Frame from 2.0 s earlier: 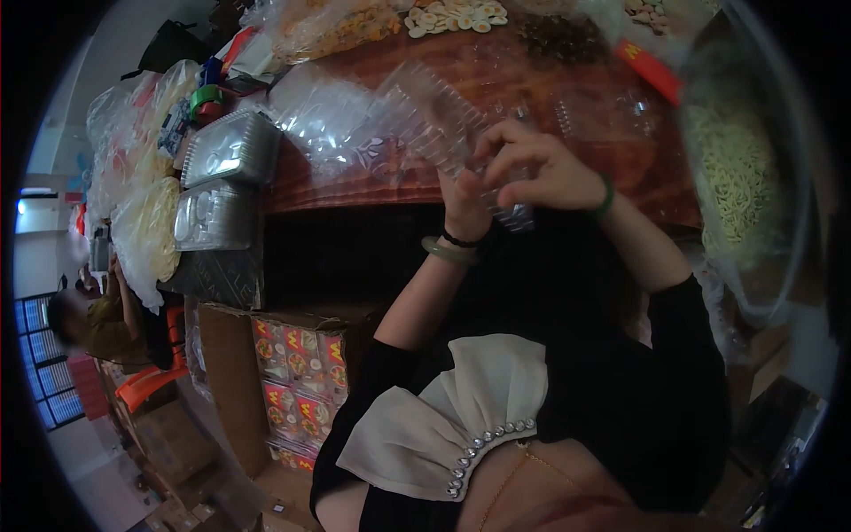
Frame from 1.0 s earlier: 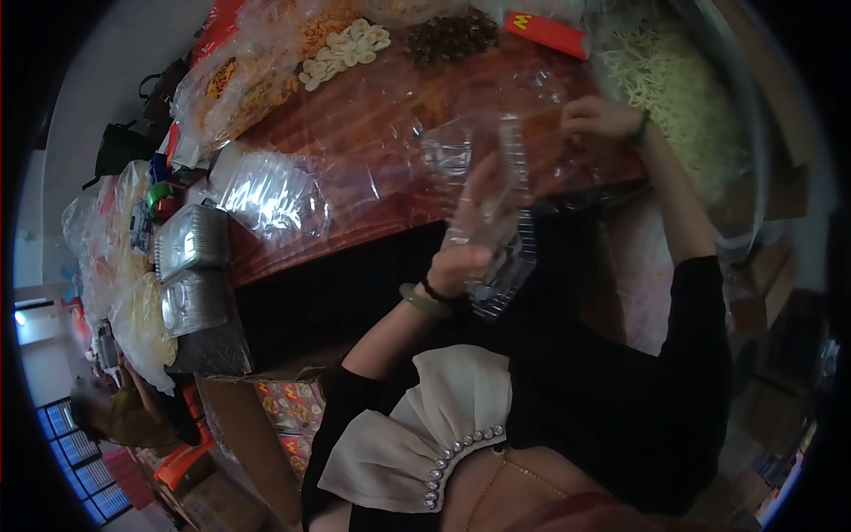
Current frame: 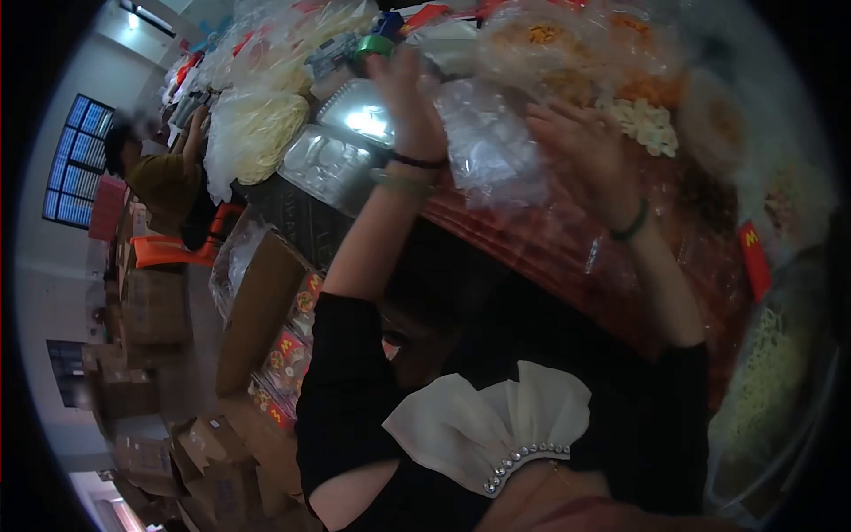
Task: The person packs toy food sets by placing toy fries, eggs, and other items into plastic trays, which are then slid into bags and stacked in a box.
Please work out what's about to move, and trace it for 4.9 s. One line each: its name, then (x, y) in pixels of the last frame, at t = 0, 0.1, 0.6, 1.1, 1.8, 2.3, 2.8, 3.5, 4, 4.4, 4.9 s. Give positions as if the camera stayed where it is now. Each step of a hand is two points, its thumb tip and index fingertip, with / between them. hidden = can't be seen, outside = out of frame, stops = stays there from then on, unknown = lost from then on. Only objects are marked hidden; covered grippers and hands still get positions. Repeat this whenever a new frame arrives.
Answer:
clear ribbed plastic lid: (452, 113) (387, 94) (383, 114) stops
clear molded plastic tray: (327, 168) (327, 168) (327, 168) (327, 168) (341, 173) (329, 170) (325, 169) (590, 248) (583, 256) (582, 263) (583, 277)
left hand: (421, 74)/(402, 49) (318, 70)/(287, 65) (379, 102)/(367, 88) (378, 103)/(364, 89) (323, 139)/(333, 113) (319, 146)/(316, 128) (331, 154)/(322, 137) (520, 194)/(512, 163) (491, 135)/(489, 117) (490, 129)/(476, 119) (467, 83)/(469, 69)
right hand: (549, 158)/(535, 123) (460, 127)/(433, 103) (398, 123)/(388, 100) (484, 137)/(476, 109) (384, 121)/(375, 121) (341, 171)/(337, 174) (352, 185)/(338, 181) (562, 216)/(556, 199) (569, 194)/(567, 189) (583, 204)/(575, 199) (577, 208)/(568, 202)

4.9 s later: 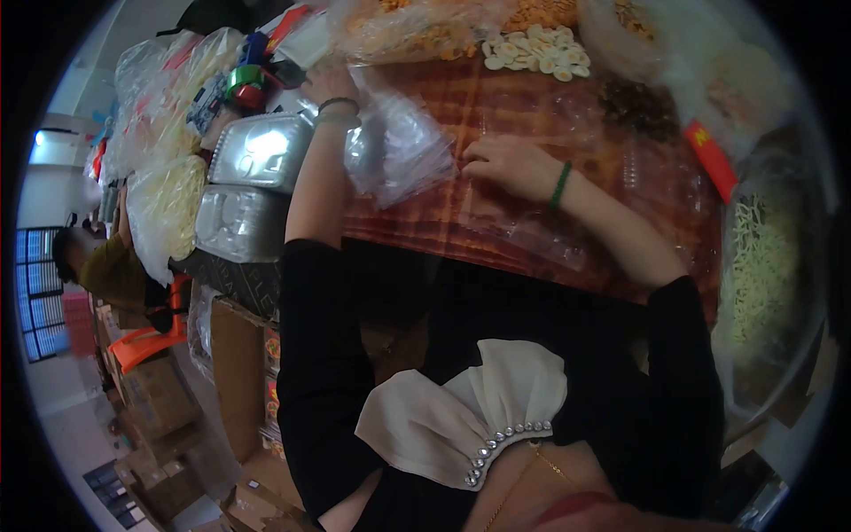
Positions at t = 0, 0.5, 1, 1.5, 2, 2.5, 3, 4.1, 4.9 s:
red fry carton with yellow logo: hidden hidden (714, 162) (738, 190) (765, 221) (756, 259) (748, 268) (752, 265) (757, 259)
bunch of pale toy fries: hidden hidden hidden hidden hidden hidden (756, 273) (763, 263) (769, 258)
left hand: (338, 79)/(336, 64) (536, 143)/(540, 115) (687, 169)/(703, 145) (720, 198)/(738, 170) (765, 226)/(764, 222) (755, 262)/(755, 257) (748, 271)/(746, 268) (755, 274)/(753, 261) (758, 268)/(762, 258)
right hand: (488, 172)/(475, 169) (606, 155)/(606, 134) (727, 199)/(728, 198) (743, 215)/(742, 213) (755, 300)/(764, 306) (758, 289)/(770, 283) (743, 279)/(759, 268) (761, 276)/(766, 262) (774, 267)/(774, 256)

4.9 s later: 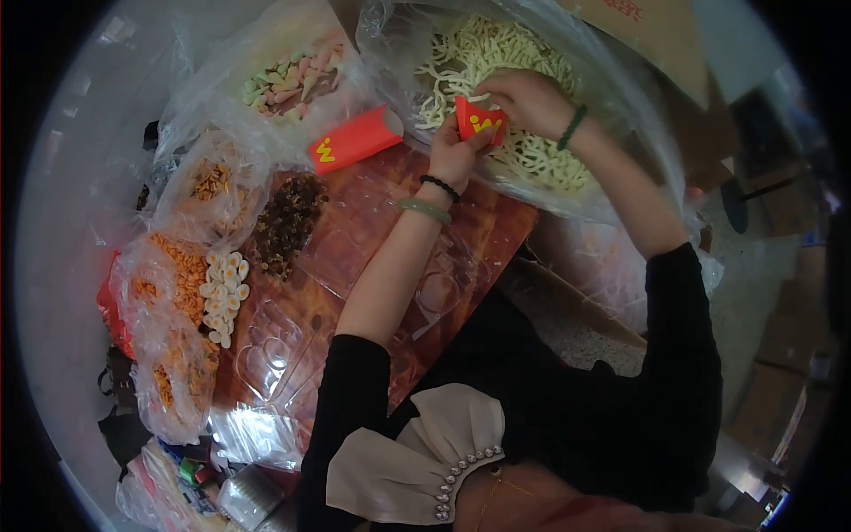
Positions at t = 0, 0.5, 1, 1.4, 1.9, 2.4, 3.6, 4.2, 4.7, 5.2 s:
red fry carton with yellow logo: (480, 122) (474, 114) (475, 116) (475, 118) (478, 131) (436, 174) (310, 281) (333, 256) stops
red fry carton with yellow logo: hidden hidden hidden hidden hidden hidden (332, 161) (377, 132) (418, 93) (457, 131)
bunch of pale toy fries: (483, 101) (477, 95) (471, 94) (472, 97) (480, 113) (438, 145) (318, 250) hidden hidden (319, 246)
right hand: (494, 100)/(482, 91) (487, 97)/(481, 89) (501, 95)/(498, 86) (508, 73)/(497, 69) (493, 105)/(488, 96) (430, 145)/(417, 132) (328, 223)/(323, 215) (395, 129)/(397, 128) (488, 92)/(489, 77) (511, 105)/(517, 93)

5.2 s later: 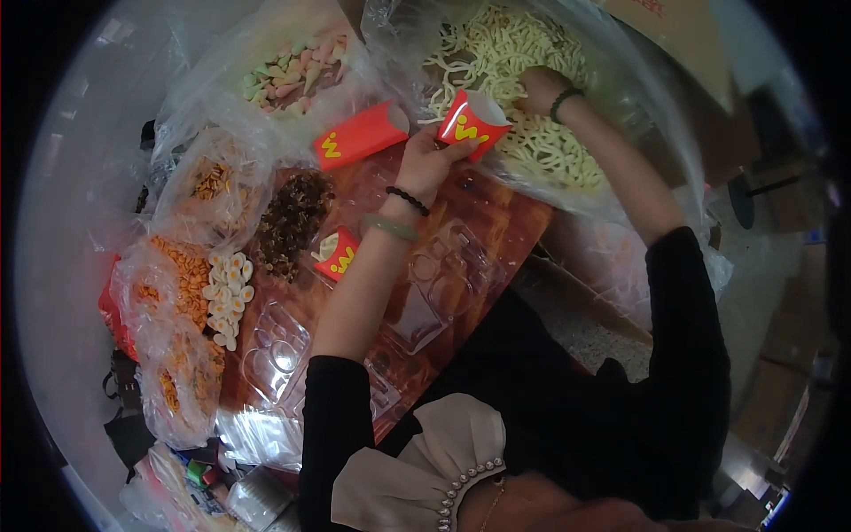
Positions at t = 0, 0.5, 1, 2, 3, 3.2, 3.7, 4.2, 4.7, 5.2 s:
red fry carton with yellow logo: (472, 126) (488, 138) (498, 118) (482, 97) (474, 112) (480, 116) (490, 125) (475, 126) (451, 163) (451, 179)
bunch of pale toy fries: hidden (517, 96) (505, 88) (478, 73) (478, 85) (483, 90) (496, 98) (477, 99) (447, 135) (447, 145)
left hand: (475, 140)/(467, 128) (491, 151)/(482, 139) (504, 128)/(491, 117) (502, 109)/(484, 89) (487, 125)/(470, 98) (486, 125)/(476, 94) (495, 137)/(489, 106) (487, 138)/(475, 108) (461, 179)/(442, 148) (459, 201)/(450, 160)
right hand: (525, 99)/(530, 86) (523, 117)/(528, 93) (526, 96)/(515, 81) (502, 86)/(493, 71) (504, 64)/(505, 64) (516, 81)/(510, 107) (508, 74)/(497, 66) (517, 95)/(511, 82) (465, 126)/(449, 110) (471, 99)/(460, 87)

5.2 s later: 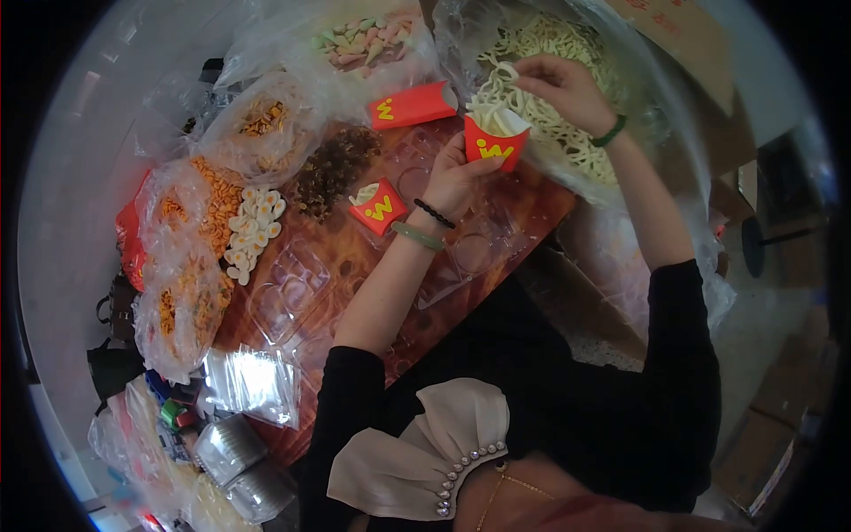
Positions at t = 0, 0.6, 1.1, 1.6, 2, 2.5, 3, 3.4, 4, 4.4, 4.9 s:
red fry carton with yellow logo: (495, 142) (456, 154) (428, 183) (403, 221) (414, 226) (407, 231) (425, 262) (428, 259) (442, 268) stops
red fry carton with yellow logo: (412, 104) (412, 104) (412, 104) (412, 104) (412, 104) (412, 104) (412, 104) (412, 104) (410, 106) (452, 91) (479, 89)
bunch of pale toy fries: (495, 117) (449, 129) (418, 157) (392, 199) (403, 207) (391, 214) (410, 245) (414, 247) stops
left hand: (500, 159)/(496, 126) (469, 171)/(452, 144) (440, 201)/(420, 175) (417, 239)/(396, 219) (421, 246)/(396, 222) (416, 251)/(393, 229) (423, 288)/(372, 260) (451, 296)/(452, 278) (429, 133)/(417, 96) (452, 114)/(433, 74) (486, 89)/(484, 83)
right hand: (522, 79)/(513, 70) (473, 148)/(461, 142) (437, 191)/(424, 177) (407, 224)/(403, 217) (407, 203)/(402, 192) (401, 235)/(394, 227) (429, 262)/(426, 257) (424, 249)/(421, 241) (445, 114)/(448, 109) (469, 95)/(478, 93) (589, 142)/(607, 122)

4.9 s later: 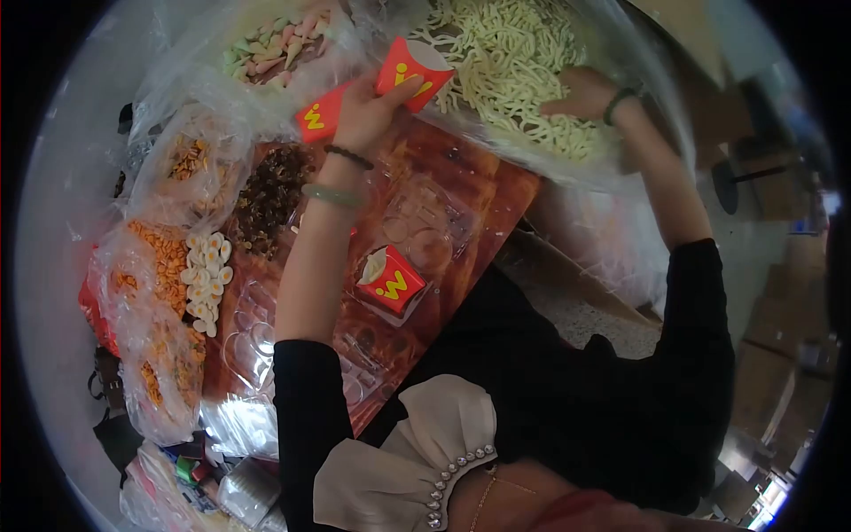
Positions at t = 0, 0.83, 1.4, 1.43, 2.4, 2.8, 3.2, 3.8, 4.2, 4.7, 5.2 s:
red fry carton with yellow logo: (414, 74) (467, 123) (496, 127) (499, 128) (494, 88) (488, 83) (493, 86) (482, 88) (491, 99) (487, 93) (491, 99)
bunch of pale toy fries: hidden hidden (506, 71) (503, 75) (505, 69) (498, 64) (494, 65) (486, 60) (494, 74) (490, 68) (497, 77)
left hand: (419, 79)/(416, 70) (466, 125)/(461, 115) (501, 130)/(494, 125) (501, 130)/(494, 124) (503, 92)/(486, 78) (498, 89)/(486, 73) (498, 91)/(488, 76) (486, 96)/(474, 75) (494, 105)/(482, 82) (491, 98)/(479, 75) (496, 107)/(485, 88)
right hand: (549, 118)/(568, 91) (525, 103)/(518, 56) (516, 95)/(528, 77) (515, 93)/(526, 76) (509, 79)/(506, 66) (503, 66)/(494, 53) (496, 62)/(497, 53) (506, 40)/(501, 32) (506, 65)/(505, 57) (511, 33)/(521, 42) (477, 61)/(480, 55)

